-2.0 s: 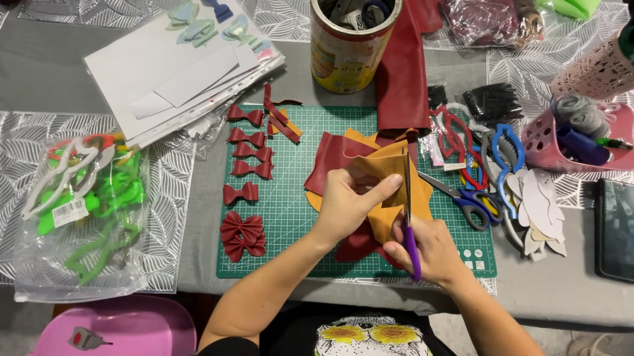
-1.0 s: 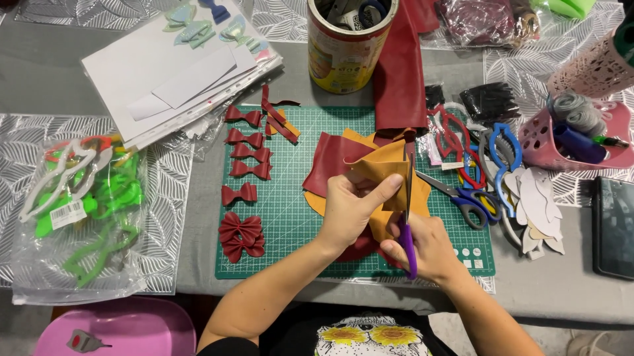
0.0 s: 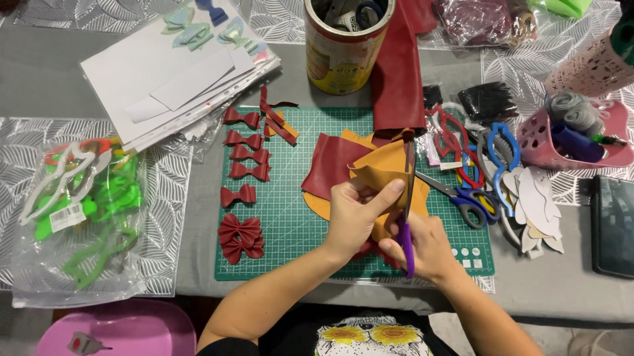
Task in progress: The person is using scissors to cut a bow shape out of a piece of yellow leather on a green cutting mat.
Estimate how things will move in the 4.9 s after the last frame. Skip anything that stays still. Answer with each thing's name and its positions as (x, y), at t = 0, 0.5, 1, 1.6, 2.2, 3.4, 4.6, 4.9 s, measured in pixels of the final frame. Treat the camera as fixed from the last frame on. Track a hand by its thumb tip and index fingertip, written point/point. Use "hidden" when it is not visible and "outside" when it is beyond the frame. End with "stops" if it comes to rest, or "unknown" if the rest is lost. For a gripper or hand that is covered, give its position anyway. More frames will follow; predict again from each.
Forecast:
purple-handled scissors: (407, 220) (407, 218) (449, 191) (466, 171) (464, 171) (466, 172) (462, 173) (434, 229)
small yellow leather piece: (384, 174) (385, 175) (384, 165) (412, 180) (410, 177) (410, 174) (403, 178) (386, 165)
left hand: (408, 183)/(402, 185) (406, 182)/(399, 180) (402, 175)/(395, 174) (399, 186)/(388, 166) (413, 184)/(407, 184) (416, 185)/(406, 171) (417, 187)/(409, 188) (394, 172)/(396, 175)
right hand: (379, 243)/(392, 235) (380, 237)/(395, 237) (432, 212)/(422, 224) (428, 187)/(426, 185) (425, 184)/(424, 178) (426, 187)/(424, 181) (427, 184)/(426, 186) (409, 251)/(411, 246)

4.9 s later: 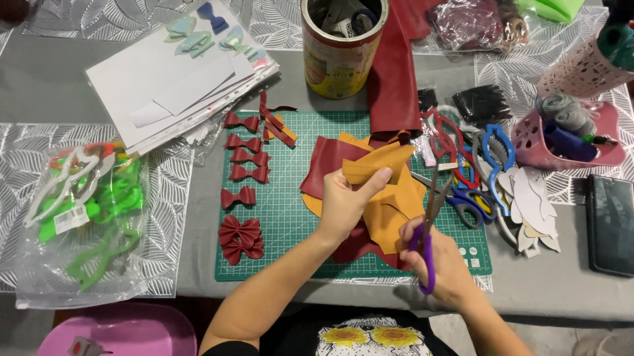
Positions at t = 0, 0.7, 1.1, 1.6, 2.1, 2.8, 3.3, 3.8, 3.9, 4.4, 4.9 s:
purple-handled scissors: (428, 227) (397, 224) (399, 223) (401, 224) (400, 224) (400, 225) (401, 224) (403, 225) (403, 225) (409, 218) (412, 218)
small yellow leather piece: (379, 165) (380, 167) (381, 169) (382, 170) (383, 171) (384, 171) (386, 172) (391, 176) (391, 176) (397, 179) (402, 181)
left hand: (388, 172)/(389, 175) (389, 180)/(392, 176) (390, 183)/(394, 181) (391, 184)/(396, 175) (392, 186)/(396, 193) (393, 187)/(400, 186) (394, 188)/(399, 190) (397, 190)/(402, 190) (397, 191)/(403, 193) (409, 188)/(405, 199) (408, 193)/(405, 193)
right hand: (404, 250)/(406, 245) (380, 249)/(384, 244) (379, 247)/(385, 243) (380, 249)/(385, 246) (378, 249)/(387, 248) (378, 247)/(389, 251) (376, 246)/(391, 251) (382, 254)/(391, 252) (383, 253)/(391, 251) (379, 245)/(390, 239) (386, 242)/(395, 242)

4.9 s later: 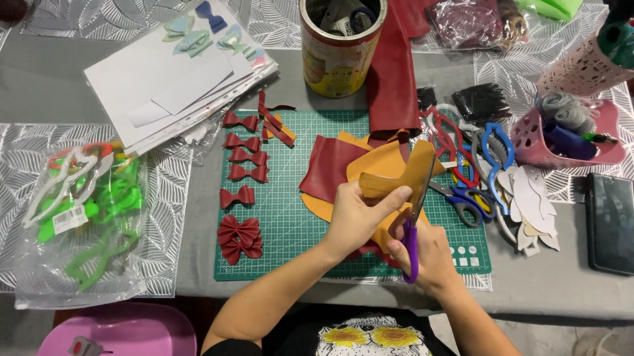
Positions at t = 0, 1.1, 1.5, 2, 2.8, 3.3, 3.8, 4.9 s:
purple-handled scissors: (414, 218) (417, 231) stops
left hand: (411, 192)/(407, 192) (401, 188)/(392, 149) (403, 190)/(376, 185) (403, 188)/(401, 195) (400, 187)/(376, 205) (400, 188)/(367, 203) (400, 189)/(365, 202) (401, 191)/(385, 203)
right hand: (388, 241)/(397, 241) (405, 261)/(412, 257) (401, 259)/(409, 256) (399, 261)/(408, 256) (396, 258)/(405, 253) (394, 256)/(405, 252) (397, 259)/(408, 255) (394, 259)/(413, 262)

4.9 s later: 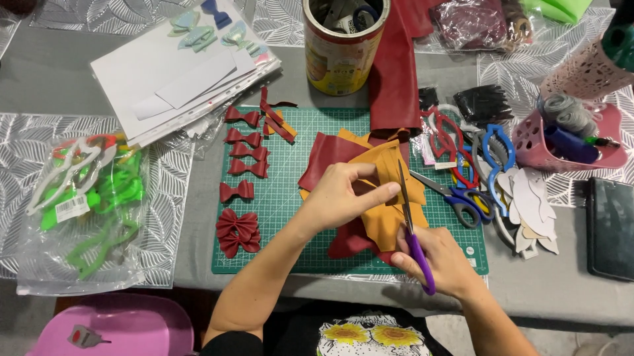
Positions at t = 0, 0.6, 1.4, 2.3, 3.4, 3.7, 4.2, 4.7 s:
purple-handled scissors: (410, 228) (409, 228) (409, 227) (410, 225) (409, 224) (412, 222) (464, 187) (447, 175)
small yellow leather piece: (390, 177) (393, 179) (393, 181) (396, 192) (398, 201) (400, 207) (397, 204) (396, 188)
left hand: (398, 187)/(382, 199) (396, 185)/(367, 201) (394, 180)/(392, 188) (396, 184)/(393, 191) (398, 188)/(397, 192) (401, 193)/(401, 197) (398, 189)/(398, 189) (403, 189)/(397, 175)
right hand: (390, 256)/(409, 259) (388, 255)/(404, 253) (389, 254)/(407, 260) (388, 250)/(409, 256) (387, 248)/(409, 255) (388, 248)/(409, 252) (429, 204)/(426, 210) (410, 195)/(411, 192)

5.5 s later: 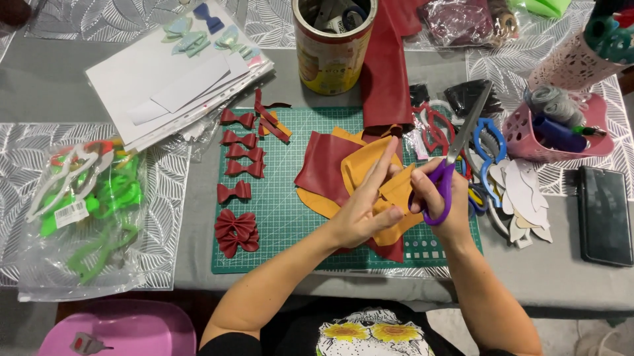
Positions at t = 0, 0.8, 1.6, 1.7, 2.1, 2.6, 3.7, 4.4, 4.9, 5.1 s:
purple-handled scissors: (451, 159) (441, 166) (402, 209) (402, 209) (403, 210) (403, 210) (414, 233) (406, 221) stops
small yellow leather piece: (398, 188) (383, 177) (375, 176) (375, 176) (375, 177) (374, 176) (372, 166) (387, 173) stops
left hand: (403, 215)/(392, 140) (400, 175)/(397, 172) (397, 176)/(393, 173) (398, 177)/(394, 175) (396, 178)/(394, 174) (398, 176)/(397, 175) (381, 169)/(379, 174) (391, 183)/(387, 185) stops
right hand: (416, 171)/(415, 177) (407, 179)/(406, 183) (379, 236)/(384, 225) (379, 236)/(385, 224) (380, 233)/(390, 229) (384, 232)/(391, 235) (404, 261)/(416, 262) (391, 247)/(406, 249) stops

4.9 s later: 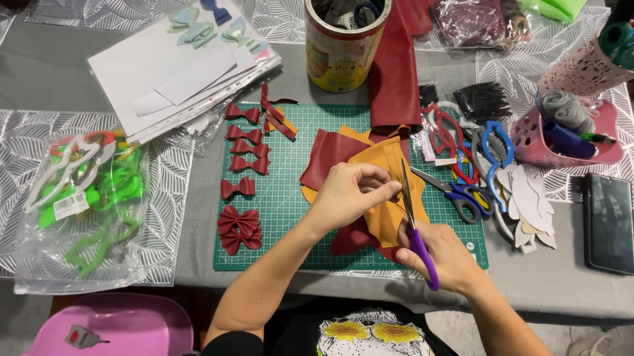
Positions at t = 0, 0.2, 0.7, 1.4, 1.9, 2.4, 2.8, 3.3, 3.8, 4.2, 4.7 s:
small yellow leather piece: (395, 175) (396, 175) (395, 176) (393, 177) (399, 186) (399, 186) (399, 183) (400, 182) (402, 185) stops
right hand: (395, 251)/(412, 253) (396, 252)/(414, 254) (395, 252)/(416, 257) (394, 254)/(413, 256) (393, 252)/(414, 254) (393, 252)/(415, 256) (389, 248)/(409, 250) (390, 249)/(414, 253) (388, 252)/(412, 252) (387, 245)/(407, 249) (387, 239)/(405, 244)

